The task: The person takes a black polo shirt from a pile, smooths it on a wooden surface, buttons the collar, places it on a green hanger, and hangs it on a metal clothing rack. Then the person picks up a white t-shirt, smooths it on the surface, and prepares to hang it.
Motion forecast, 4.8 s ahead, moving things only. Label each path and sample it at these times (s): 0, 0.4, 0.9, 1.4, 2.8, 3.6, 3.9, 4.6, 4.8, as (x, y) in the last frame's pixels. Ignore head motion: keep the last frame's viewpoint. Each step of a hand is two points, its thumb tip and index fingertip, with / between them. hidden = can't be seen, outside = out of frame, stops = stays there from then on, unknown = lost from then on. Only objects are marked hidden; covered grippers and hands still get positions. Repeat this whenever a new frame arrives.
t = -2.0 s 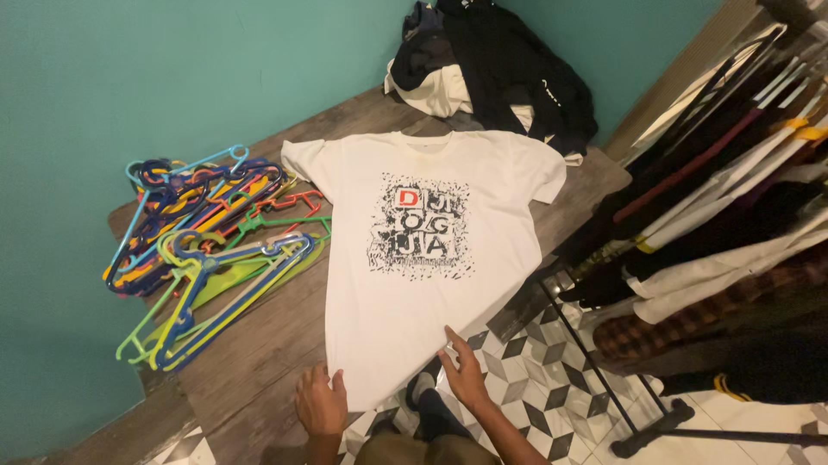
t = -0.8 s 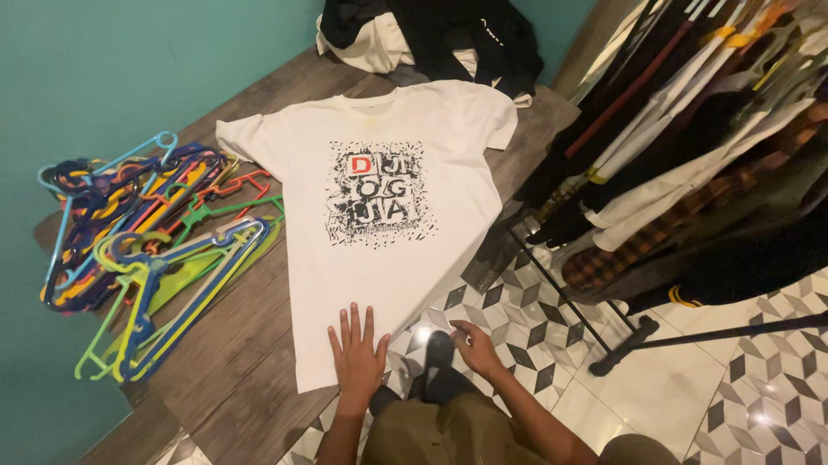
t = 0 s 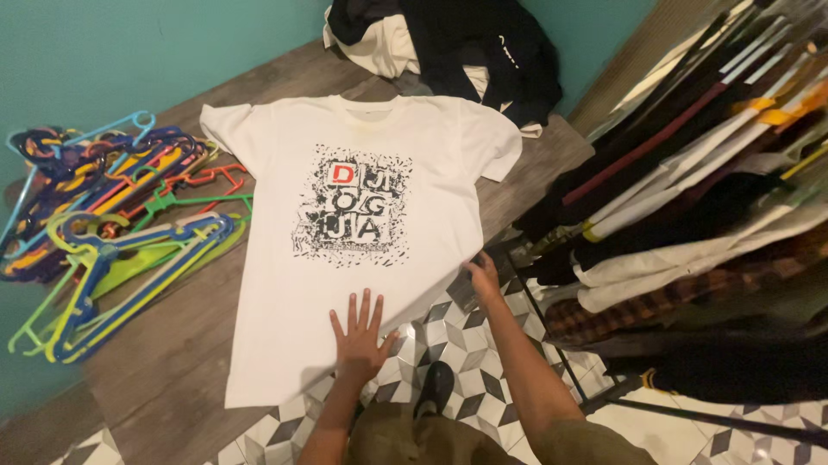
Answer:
left hand: (397, 331)/(381, 295) (396, 330)/(378, 294) (386, 327)/(377, 295) (399, 335)/(382, 305) (368, 233)/(356, 207) (358, 140)/(347, 117) (356, 121)/(337, 94) (361, 138)/(341, 111) (358, 177)/(336, 148)
right hand: (464, 256)/(474, 244) (459, 268)/(458, 269) (486, 268)/(486, 270) (443, 276)/(441, 252) (400, 224)/(409, 197) (388, 121)/(395, 95) (384, 112)/(393, 86) (386, 125)/(393, 96) (394, 162)/(400, 134)

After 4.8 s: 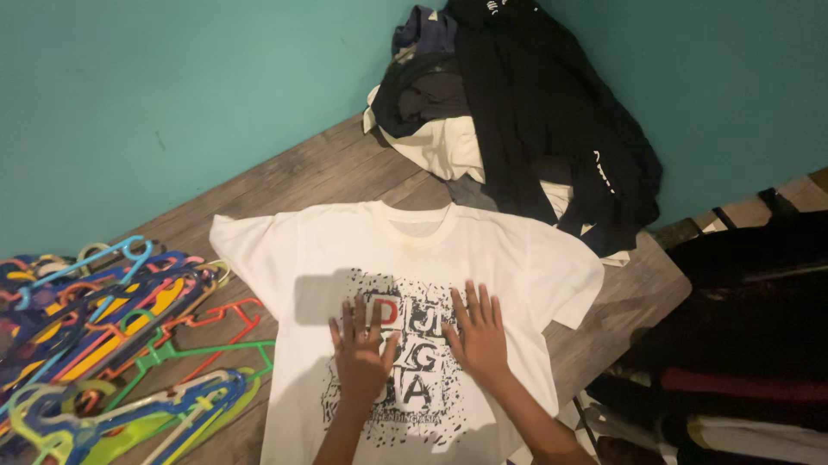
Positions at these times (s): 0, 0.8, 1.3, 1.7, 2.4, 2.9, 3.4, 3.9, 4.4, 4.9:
white printed t-shirt: (401, 377) (397, 389) (395, 384) (392, 396) stops
left hand: (397, 335)/(375, 300) (386, 424)/(358, 391) outside/(352, 447) outside outside outside outside outside outside outside
right hand: (446, 326)/(456, 289) (444, 395)/(459, 355) outside/(435, 430) outside/(432, 441) outside outside outside outside outside outside/(167, 425)

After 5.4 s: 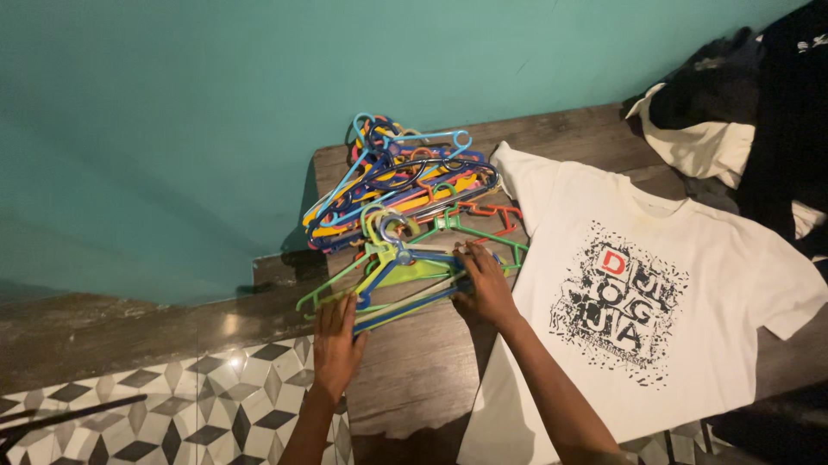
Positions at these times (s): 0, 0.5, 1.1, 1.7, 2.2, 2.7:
dark blue plastic hanger: (408, 278) (419, 275) (455, 310) (479, 380) (514, 401) outside
left hand: (366, 332)/(352, 294) (367, 326)/(352, 287) (395, 336)/(369, 299) (416, 414)/(393, 375) (426, 461)/(437, 445) (418, 455)/(434, 435)
right hand: (454, 297)/(457, 251) (463, 297)/(474, 254) (490, 348)/(514, 306) (526, 421)/(608, 405) outside/(462, 439) outside

